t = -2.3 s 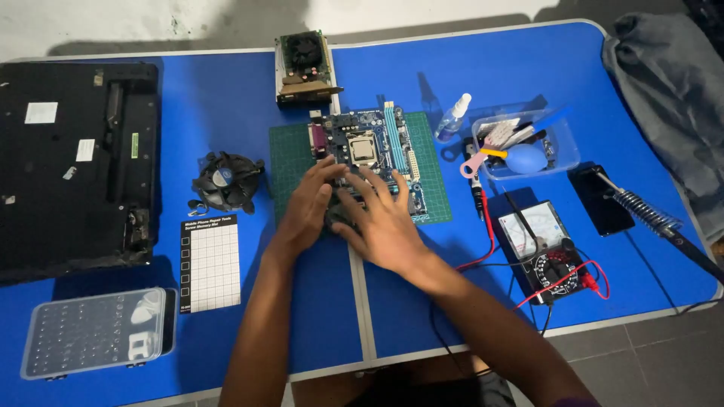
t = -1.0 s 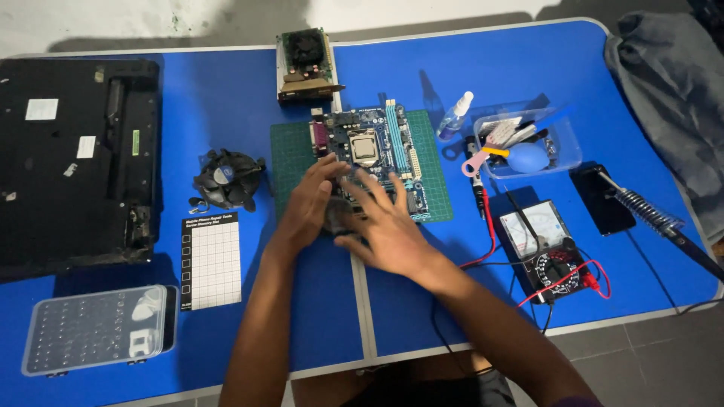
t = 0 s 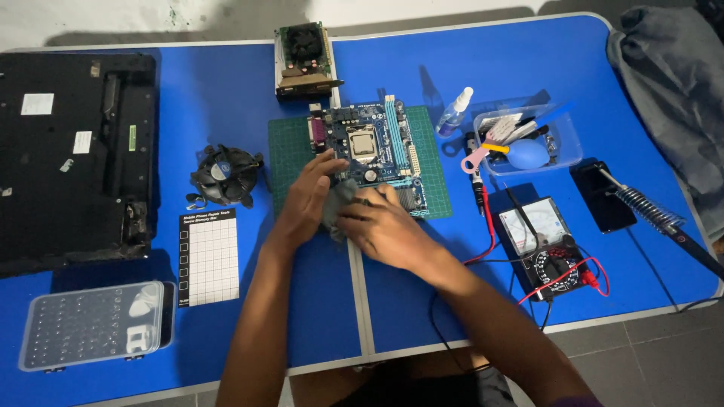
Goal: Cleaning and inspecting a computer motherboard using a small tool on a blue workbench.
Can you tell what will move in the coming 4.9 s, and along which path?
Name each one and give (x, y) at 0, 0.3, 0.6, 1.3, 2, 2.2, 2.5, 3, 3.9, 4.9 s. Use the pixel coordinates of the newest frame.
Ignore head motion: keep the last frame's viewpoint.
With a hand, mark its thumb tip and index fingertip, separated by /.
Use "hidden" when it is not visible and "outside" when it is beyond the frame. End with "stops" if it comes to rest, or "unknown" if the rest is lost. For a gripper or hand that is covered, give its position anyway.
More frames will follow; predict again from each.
small gray cleaning cloth: (338, 206) (338, 210) (371, 199) (362, 199) (367, 190) (369, 189) (372, 187) (375, 187) (380, 184) (384, 189)
left hand: (323, 178)/(346, 164) (323, 178)/(346, 165) (324, 177)/(346, 163) (328, 174)/(347, 160) (326, 175)/(346, 163) (328, 175)/(348, 162) (329, 174)/(347, 160) (329, 175)/(348, 162) (338, 190)/(348, 164) (328, 186)/(351, 162)
right hand: (344, 228)/(339, 227) (353, 221)/(345, 224) (388, 211)/(381, 210) (375, 215)/(375, 214) (378, 210)/(371, 208) (376, 213)/(374, 213) (376, 214)/(376, 212) (379, 208)/(374, 208) (387, 206)/(390, 206) (392, 199)/(392, 201)

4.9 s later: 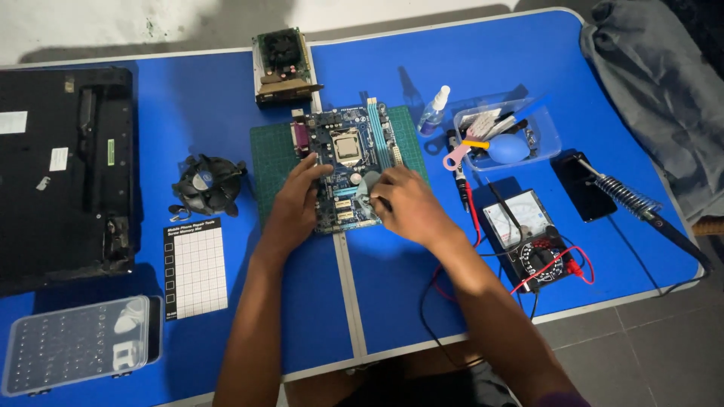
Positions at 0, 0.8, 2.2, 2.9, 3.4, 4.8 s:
small gray cleaning cloth: (368, 191) (361, 194) (371, 201) (365, 192) (352, 191) (350, 196)
right hand: (377, 201)/(376, 203) (372, 212)/(369, 210) (382, 203)/(380, 207) (373, 188)/(374, 196) (358, 213)/(358, 210) (348, 206)/(349, 206)

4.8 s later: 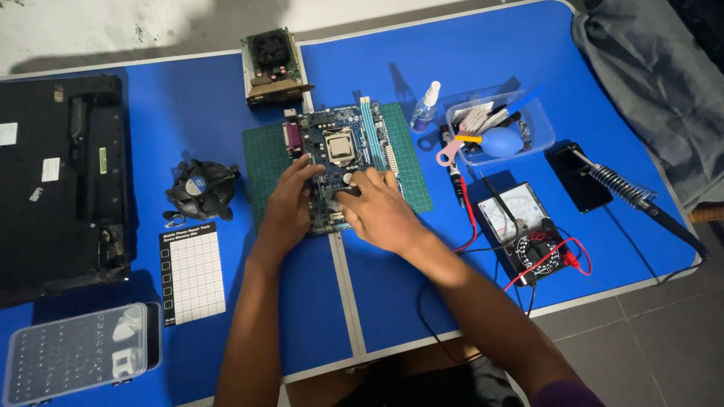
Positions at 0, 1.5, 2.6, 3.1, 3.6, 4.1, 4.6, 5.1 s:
small gray cleaning cloth: (343, 196) (379, 198) (372, 191) (376, 192) (370, 191) stops
right hand: (341, 205)/(342, 205) (387, 207)/(382, 210) (379, 199)/(367, 191) (376, 198)/(373, 198) (374, 198)/(372, 195) (374, 198)/(374, 198) (375, 201)/(369, 199) (373, 204)/(370, 205)

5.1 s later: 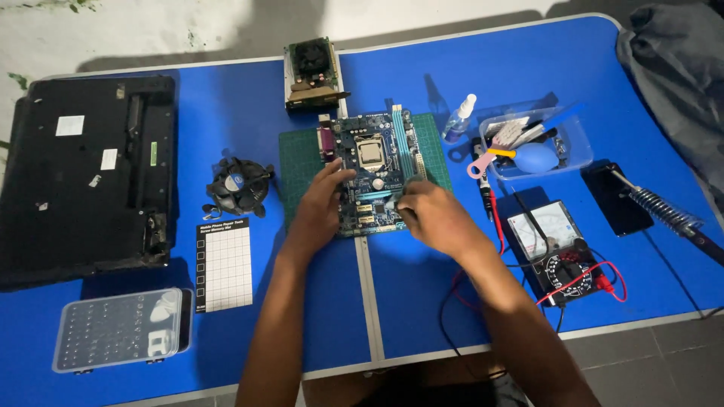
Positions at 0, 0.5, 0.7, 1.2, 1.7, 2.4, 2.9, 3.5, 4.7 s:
small gray cleaning cloth: (397, 203) (396, 191) (398, 191) (399, 189) (402, 189) (395, 187) (370, 192) (391, 193) (406, 205)
right hand: (400, 211)/(397, 212) (400, 209)/(393, 205) (404, 215)/(400, 214) (398, 208)/(401, 208) (401, 216)/(404, 216) (403, 193)/(396, 188) (373, 202)/(359, 200) (393, 210)/(386, 204) (411, 209)/(410, 206)

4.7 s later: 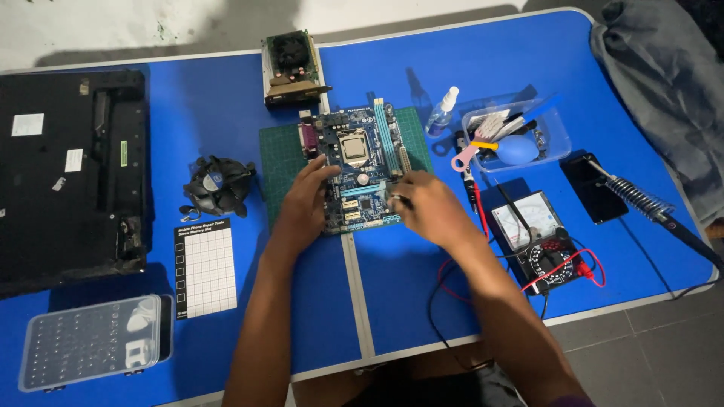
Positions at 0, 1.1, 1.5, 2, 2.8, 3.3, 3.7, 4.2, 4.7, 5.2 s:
small gray cleaning cloth: (393, 200) (389, 203) (386, 201) (380, 201) (389, 195) (364, 206) (360, 212) (367, 218) (365, 219) (344, 218)
right hand: (397, 204)/(396, 201) (400, 208)/(393, 206) (396, 204)/(386, 202) (393, 210)/(388, 202) (406, 199)/(401, 188) (385, 217)/(388, 217) (388, 214)/(381, 216) (385, 215)/(382, 215) (389, 220)/(388, 219) (364, 220)/(364, 222)

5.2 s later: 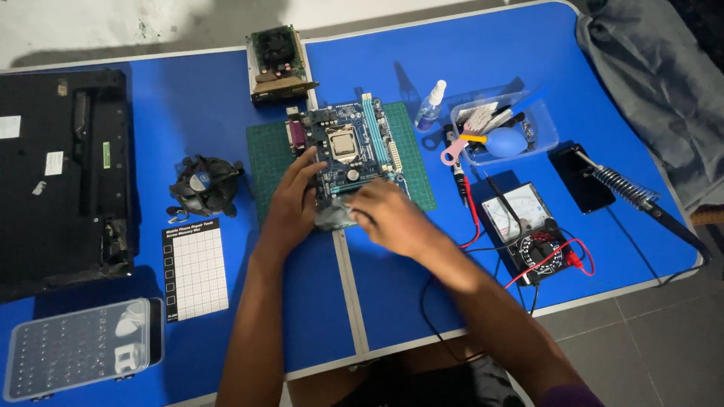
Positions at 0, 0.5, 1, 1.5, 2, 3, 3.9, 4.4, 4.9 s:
small gray cleaning cloth: (334, 215) (330, 219) (332, 197) (324, 229) (325, 206) (328, 205) (317, 197) (322, 195) (329, 182)
left hand: (309, 189)/(328, 163) (309, 188)/(329, 163) (306, 188)/(326, 163) (311, 191)/(328, 164) (312, 189)/(328, 163) (311, 188)/(327, 162) (307, 197)/(329, 164) (299, 183)/(313, 151) (294, 173)/(314, 154)
right hand: (355, 216)/(355, 219) (343, 218)/(347, 225) (357, 193)/(348, 193) (350, 221)/(340, 225) (341, 203)/(343, 199) (345, 201)/(340, 192) (325, 209)/(327, 202) (337, 204)/(334, 199) (359, 182)/(349, 183)

